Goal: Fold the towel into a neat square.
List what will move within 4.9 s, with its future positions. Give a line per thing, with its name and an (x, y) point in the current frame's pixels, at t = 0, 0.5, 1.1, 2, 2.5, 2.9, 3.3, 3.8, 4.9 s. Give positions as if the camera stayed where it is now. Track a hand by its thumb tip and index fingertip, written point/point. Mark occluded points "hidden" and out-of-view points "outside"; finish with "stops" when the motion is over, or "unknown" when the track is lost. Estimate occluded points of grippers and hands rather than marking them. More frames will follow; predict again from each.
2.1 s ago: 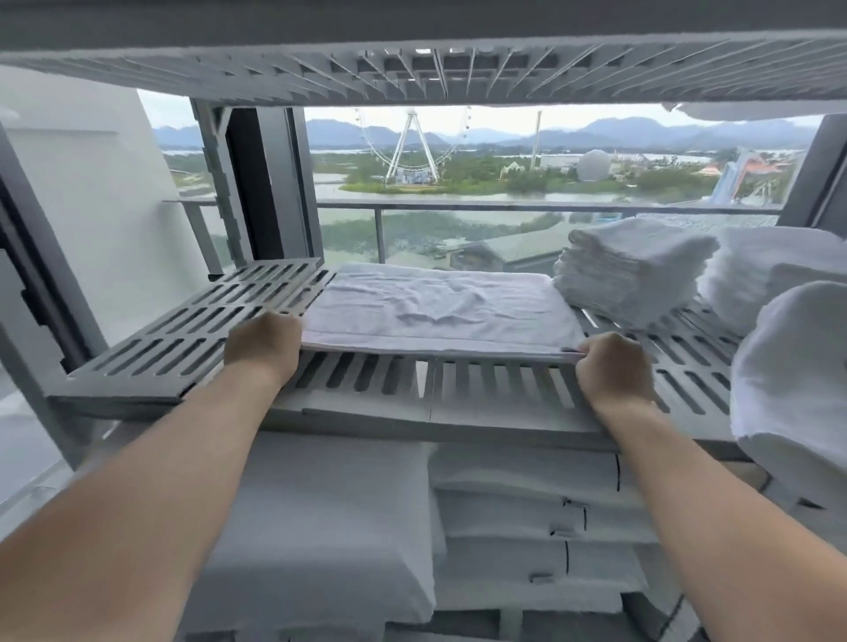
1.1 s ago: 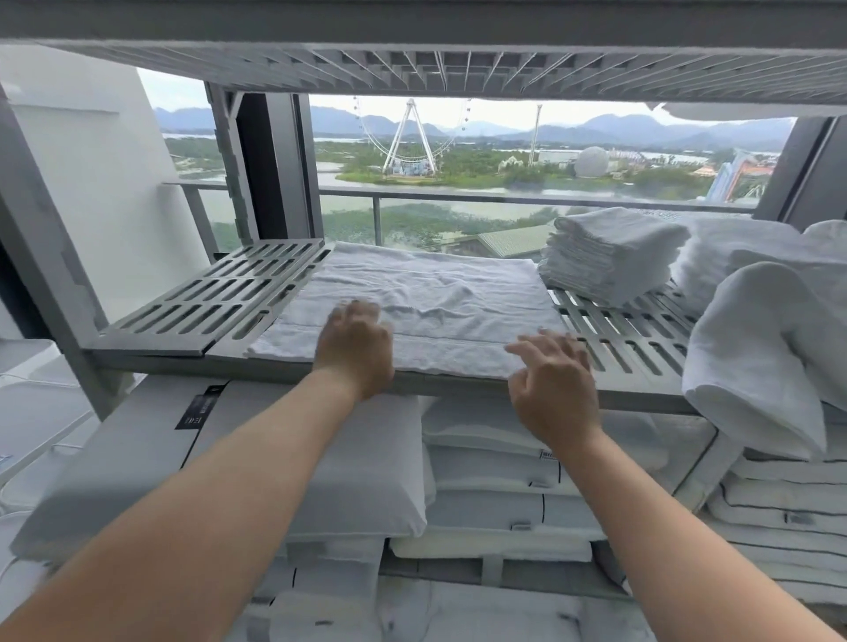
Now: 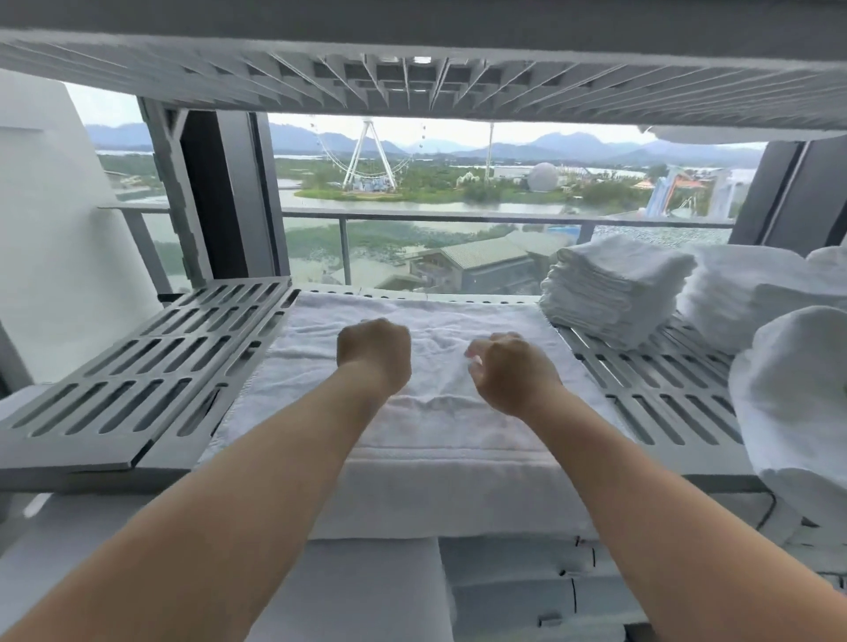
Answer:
white towel: (430, 397) (431, 401) (425, 382) (427, 411) (434, 421) (435, 423) (432, 424) (422, 432) (432, 428)
left hand: (390, 347)/(387, 346) (377, 308)/(354, 298) (375, 304)/(372, 300) (343, 352)/(353, 360) (344, 369)/(356, 366) (340, 372)/(351, 374) (342, 368)/(344, 382) (423, 349)/(416, 334) (343, 378)/(372, 371)
right hand: (475, 358)/(473, 353) (498, 315)/(496, 313) (475, 305)/(467, 302) (510, 361)/(500, 364) (538, 374)/(523, 371) (537, 377)/(527, 372) (532, 377)/(532, 376) (431, 337)/(424, 328) (530, 395)/(510, 380)

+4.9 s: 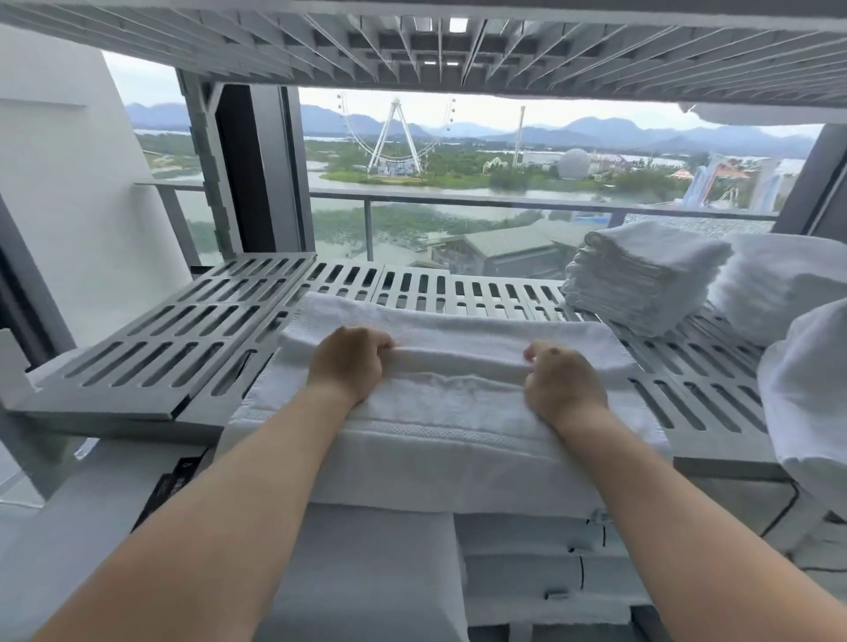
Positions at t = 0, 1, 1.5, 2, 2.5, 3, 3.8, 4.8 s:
white towel: (450, 400) (445, 405) (442, 408) (460, 415) (467, 379) (452, 354) (458, 363) (428, 345)
left hand: (366, 347)/(394, 343) (365, 362)/(361, 339) (425, 500)/(428, 419) (412, 474)/(425, 429) (335, 343)/(353, 341) (385, 310)/(395, 313) (499, 324)/(503, 326) (491, 316)/(484, 316)
right hand: (548, 373)/(529, 358) (518, 368)/(527, 348) (509, 543)/(509, 447) (573, 508)/(569, 485) (619, 373)/(592, 352) (551, 327)/(543, 324) (536, 324)/(552, 327) (560, 319)/(570, 333)

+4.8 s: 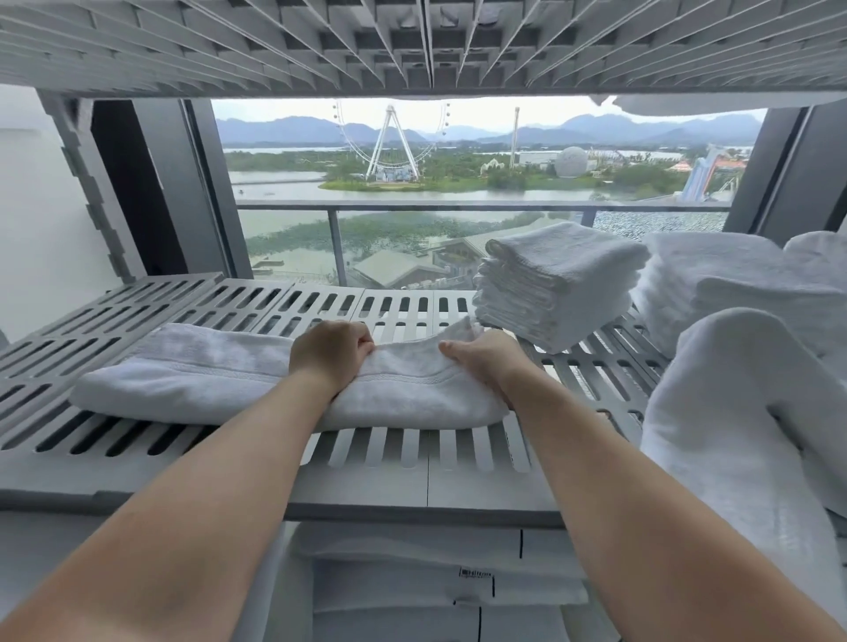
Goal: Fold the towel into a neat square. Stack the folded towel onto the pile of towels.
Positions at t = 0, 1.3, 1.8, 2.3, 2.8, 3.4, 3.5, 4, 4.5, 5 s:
white towel: (291, 377) (207, 383) (231, 365) (241, 366) (218, 391) (244, 414) (244, 417) (358, 325) (507, 242) (563, 209)
left hand: (370, 340)/(366, 340) (110, 297)/(164, 338) (129, 261)/(157, 279) (213, 328)/(213, 334) (181, 367)/(217, 348) (188, 443)/(201, 368) (190, 450)/(205, 367) (312, 359)/(312, 276) (460, 257)/(468, 198) (523, 210)/(527, 163)
right hand: (440, 342)/(461, 355) (162, 328)/(176, 331) (109, 355)/(136, 374) (80, 396)/(87, 393) (189, 409)/(198, 432) (252, 444)/(294, 393) (265, 448)/(290, 394) (378, 366)/(390, 315) (522, 273)/(540, 232) (592, 230)/(604, 201)

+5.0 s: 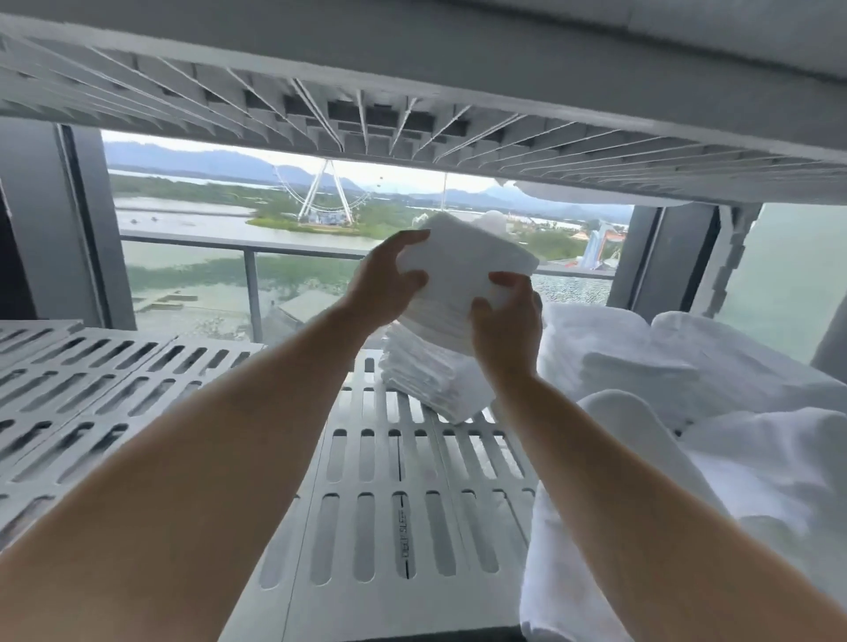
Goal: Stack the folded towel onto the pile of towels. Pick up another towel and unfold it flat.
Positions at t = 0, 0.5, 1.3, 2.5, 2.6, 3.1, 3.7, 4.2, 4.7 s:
white towel: (615, 463) (615, 463) (615, 463) (564, 502) (511, 513) (233, 439) (119, 327) (167, 421) (187, 471)
left hand: (420, 280)/(425, 235) (429, 273)/(446, 244) (431, 280)/(435, 282) (528, 498)/(538, 485) (476, 476)/(490, 477) (79, 368)/(94, 358) outside outside/(26, 471) (89, 413)/(111, 380)
right hand: (484, 305)/(495, 278) (483, 287)/(494, 272) (482, 304)/(483, 302) (626, 477)/(627, 465) (630, 482)/(624, 489) (326, 417)/(332, 394) (232, 322)/(213, 298) (219, 456)/(202, 447) (203, 427)/(205, 420)

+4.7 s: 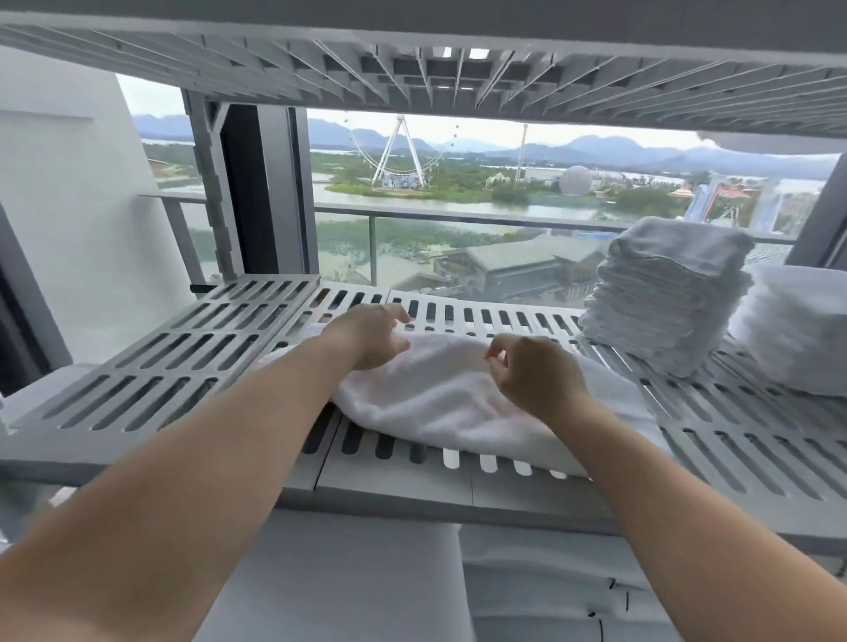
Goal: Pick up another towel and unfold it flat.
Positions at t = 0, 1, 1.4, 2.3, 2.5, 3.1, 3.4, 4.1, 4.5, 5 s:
white towel: (450, 397) (438, 327) (449, 348) (430, 405) (429, 397) (428, 385) (433, 367) (410, 347) (409, 354) (413, 360)
left hand: (408, 344)/(408, 321) (382, 296)/(382, 290) (436, 347)/(392, 350) (412, 311)/(396, 339) (393, 353)/(393, 349) (377, 349)/(368, 341) (356, 343)/(369, 345) (354, 364)/(343, 325) (354, 354)/(352, 332) (330, 367)/(337, 378)
right hand: (499, 360)/(491, 355) (497, 309)/(493, 298) (506, 364)/(501, 348) (462, 362)/(462, 355) (454, 347)/(456, 341) (412, 336)/(418, 340) (359, 393)/(401, 378) (480, 401)/(462, 387) (486, 420)/(475, 401) (505, 423)/(493, 414)

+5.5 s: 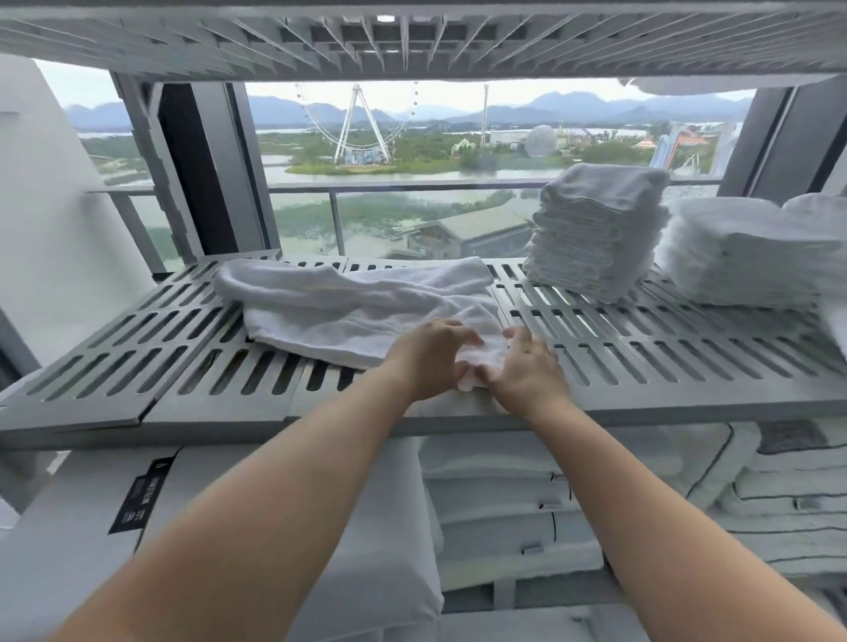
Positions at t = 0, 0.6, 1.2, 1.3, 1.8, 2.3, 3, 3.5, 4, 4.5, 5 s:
white towel: (371, 311) (370, 315) (384, 318) (388, 316) (387, 313) (372, 305) (363, 260) (371, 269) (384, 266) (366, 271) (377, 268)
left hand: (469, 358)/(480, 341) (463, 316)/(467, 318) (486, 377)/(478, 378) (479, 380)/(466, 390) (483, 364)/(470, 370) (432, 348)/(422, 344) (362, 275)/(369, 280) (357, 293)/(361, 295) (258, 259)/(265, 254) (308, 306)/(306, 301) (286, 268)/(291, 274)
right hand: (477, 366)/(508, 339) (515, 378)/(489, 380) (520, 380)/(498, 372) (524, 380)/(503, 366) (493, 369)/(495, 369) (491, 337)/(475, 339) (486, 298)/(476, 302) (494, 282)/(483, 284) (509, 283)/(498, 280) (439, 281)/(445, 285) (444, 293)/(451, 301)

